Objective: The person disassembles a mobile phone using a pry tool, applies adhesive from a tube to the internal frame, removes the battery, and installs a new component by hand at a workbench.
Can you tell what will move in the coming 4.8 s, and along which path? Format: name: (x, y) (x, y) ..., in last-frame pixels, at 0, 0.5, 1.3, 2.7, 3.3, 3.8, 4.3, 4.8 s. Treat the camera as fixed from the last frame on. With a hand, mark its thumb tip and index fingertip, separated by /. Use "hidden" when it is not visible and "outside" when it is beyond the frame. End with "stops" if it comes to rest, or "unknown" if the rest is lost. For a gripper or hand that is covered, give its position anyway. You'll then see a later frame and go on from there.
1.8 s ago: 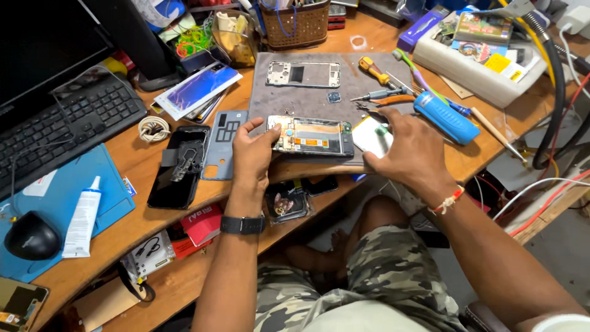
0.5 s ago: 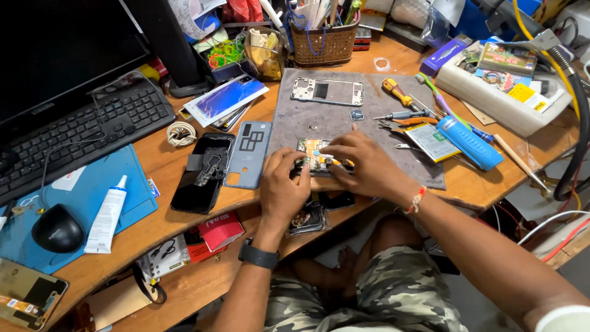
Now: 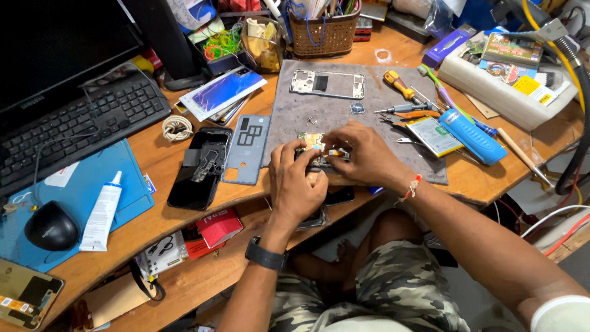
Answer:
opened phone body with exposed circuit board: (327, 151) (330, 153) (332, 154) (332, 155) (339, 154) (342, 155) (339, 155) (333, 153)
left hand: (321, 173)/(317, 153) (316, 174)/(315, 153) (315, 175)/(315, 153) (308, 177)/(304, 148) (314, 178)/(314, 153) (328, 178)/(320, 158) (326, 161)/(312, 136) (305, 163)/(299, 146)
right hand: (330, 157)/(327, 142) (328, 159)/(327, 149) (330, 160)/(327, 149) (332, 172)/(323, 162) (403, 112)/(404, 97) (407, 161)/(409, 153) (362, 153)/(367, 148) (353, 158)/(356, 142)

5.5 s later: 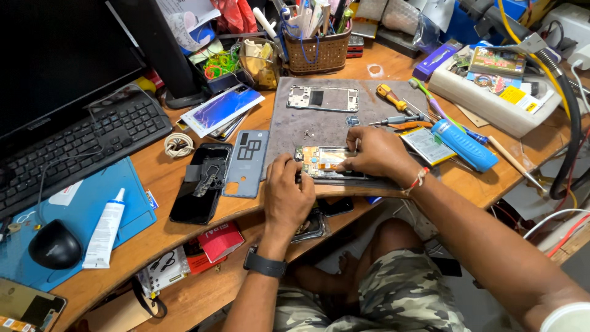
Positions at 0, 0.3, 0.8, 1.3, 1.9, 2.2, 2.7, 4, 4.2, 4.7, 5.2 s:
left hand: (303, 174)/(298, 166) (304, 175)/(299, 165) (304, 175)/(297, 165) (305, 176)/(298, 165) (326, 187)/(323, 165) (338, 194)/(332, 163) (338, 196)/(326, 169) (334, 195)/(316, 161) (335, 198)/(323, 167) (335, 200)/(325, 166) (334, 195)/(320, 168)
right hand: (340, 170)/(357, 151) (332, 170)/(354, 146) (323, 168)/(341, 139) (324, 166)/(335, 146) (329, 164)/(345, 151) (335, 163)/(357, 145) (352, 153)/(369, 145) (328, 168)/(357, 129) (327, 167)/(356, 129) (326, 167)/(353, 128) (368, 148)/(371, 143)

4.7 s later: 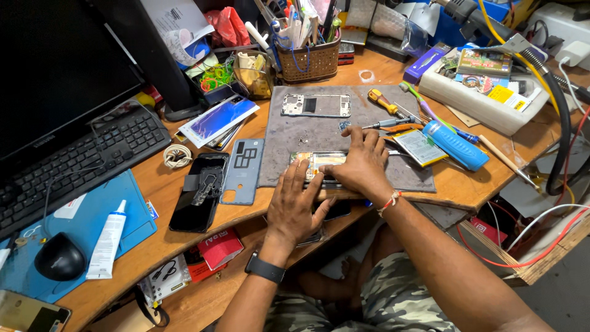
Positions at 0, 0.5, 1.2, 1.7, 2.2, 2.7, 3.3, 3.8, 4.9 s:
left hand: (331, 201)/(320, 168) (330, 196)/(316, 170) (331, 195)/(316, 170) (332, 199)/(323, 168) (333, 199)/(319, 168) (331, 200)/(325, 170) (334, 199)/(318, 172) (336, 198)/(320, 170) (337, 197)/(335, 169)
right hand: (322, 169)/(346, 130) (362, 149)/(365, 143) (334, 168)/(346, 156) (325, 167)/(345, 151) (326, 168)/(346, 150) (327, 167)/(345, 151) (339, 167)/(339, 164) (345, 162)/(338, 160) (348, 186)/(343, 175)

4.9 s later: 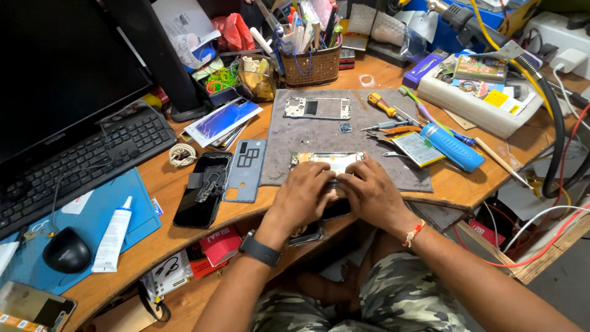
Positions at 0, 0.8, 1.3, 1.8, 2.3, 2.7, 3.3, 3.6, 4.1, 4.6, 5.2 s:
opened phone body with exposed circuit board: (329, 167) (330, 166) (327, 168) (324, 169) (324, 170) (325, 168) (322, 167) (321, 169) (320, 172) (316, 170) (327, 171)
silver phone battery with yellow edges: (418, 148) (410, 146) (382, 149) (331, 165) (330, 166) (332, 166) (330, 166) (329, 168) (327, 171) (324, 171) (337, 170)
left hand: (333, 197)/(331, 170) (335, 195)/(330, 176) (317, 200)/(334, 177) (327, 208)/(332, 183) (329, 210)/(333, 183) (328, 211)/(328, 182) (317, 179)/(293, 151) (320, 180)/(290, 153) (319, 181)/(289, 155) (318, 184)/(299, 153) (322, 180)/(309, 158)
right hand: (344, 186)/(338, 175) (390, 158)/(401, 141) (387, 156)/(382, 149) (335, 179)/(329, 169) (337, 178)/(328, 167) (339, 187)/(335, 173) (320, 182)/(317, 149) (321, 185)/(310, 149) (325, 194)/(310, 160) (320, 193)/(311, 162) (377, 159)/(366, 140)

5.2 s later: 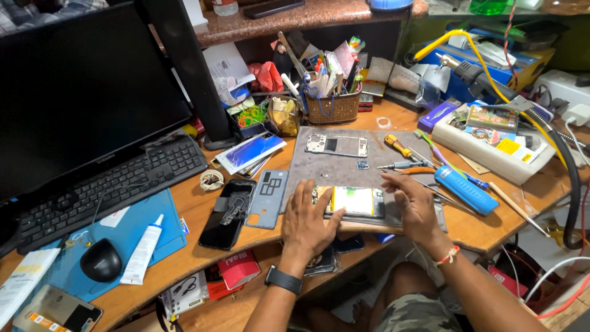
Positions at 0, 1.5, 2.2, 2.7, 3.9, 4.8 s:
left hand: (342, 210)/(329, 188) (347, 211)/(327, 181) (348, 212)/(327, 182) (348, 211)/(326, 181) (351, 216)/(337, 182) (355, 208)/(351, 188)
right hand: (396, 193)/(385, 174) (392, 190)/(387, 175) (394, 191)/(389, 175) (400, 190)/(392, 174) (424, 189)/(427, 179) (419, 192)/(424, 184)

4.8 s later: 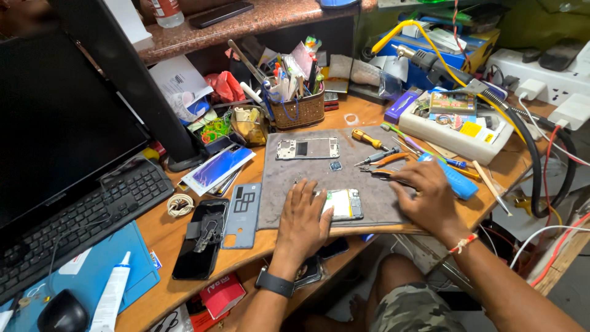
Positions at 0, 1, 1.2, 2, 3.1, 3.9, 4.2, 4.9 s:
left hand: (331, 211)/(324, 191) (332, 212)/(332, 193) (333, 216)/(332, 195) (293, 183)/(291, 181) (288, 182)/(288, 180) (274, 172)/(272, 174) (274, 172)/(272, 176) (280, 178)/(276, 181)
right hand: (392, 185)/(396, 177) (340, 217)/(343, 201) (339, 222)/(339, 202) (341, 206)/(343, 181) (341, 201)/(343, 176) (376, 165)/(376, 157) (383, 162)/(384, 153) (389, 159)/(390, 151)

